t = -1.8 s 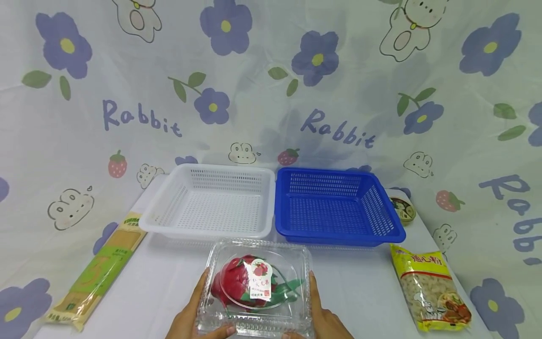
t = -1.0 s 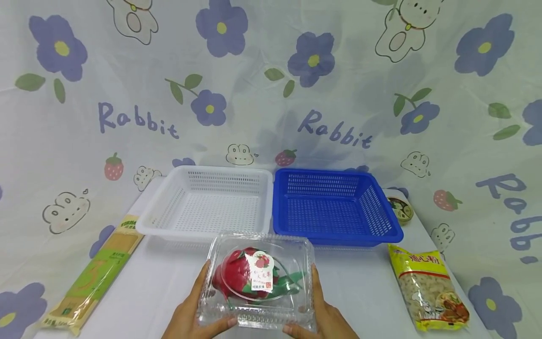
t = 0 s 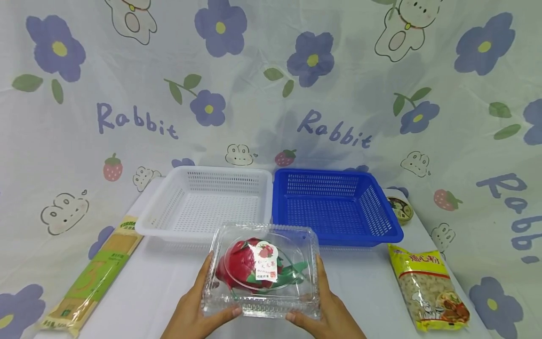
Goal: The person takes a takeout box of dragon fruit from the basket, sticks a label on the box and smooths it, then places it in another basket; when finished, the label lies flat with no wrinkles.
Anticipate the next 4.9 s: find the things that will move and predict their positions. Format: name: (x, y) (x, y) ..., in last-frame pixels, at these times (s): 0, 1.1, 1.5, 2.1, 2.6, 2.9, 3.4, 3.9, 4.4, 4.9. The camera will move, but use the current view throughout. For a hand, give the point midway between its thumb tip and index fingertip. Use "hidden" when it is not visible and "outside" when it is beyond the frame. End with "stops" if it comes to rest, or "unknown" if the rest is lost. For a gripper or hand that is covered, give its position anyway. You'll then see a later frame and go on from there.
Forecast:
clear plastic takeout box with dragon fruit: (263, 269) (273, 252) (278, 245) (284, 238) (286, 234) (285, 233) (286, 232) (290, 230) (292, 227) (295, 219)
left hand: (223, 280) (233, 262) (236, 255) (244, 247) (244, 243) (245, 242) (246, 241) (249, 238) (250, 236) (252, 227)
right hand: (298, 282) (307, 267) (311, 260) (317, 253) (318, 248) (319, 248) (320, 245) (323, 243) (324, 240) (319, 237)

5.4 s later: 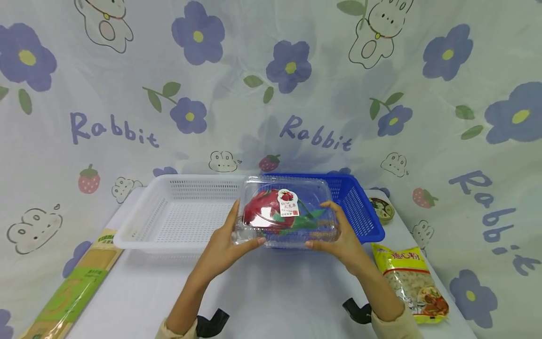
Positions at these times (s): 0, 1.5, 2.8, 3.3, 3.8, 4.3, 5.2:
clear plastic takeout box with dragon fruit: (286, 211) (297, 203) (303, 199) (303, 201) (306, 200) (304, 203) (305, 205)
left hand: (244, 220) (248, 233) (265, 230) stops
right hand: (309, 226) (320, 212) (325, 209) (326, 207) (326, 206) (323, 207) (321, 208)

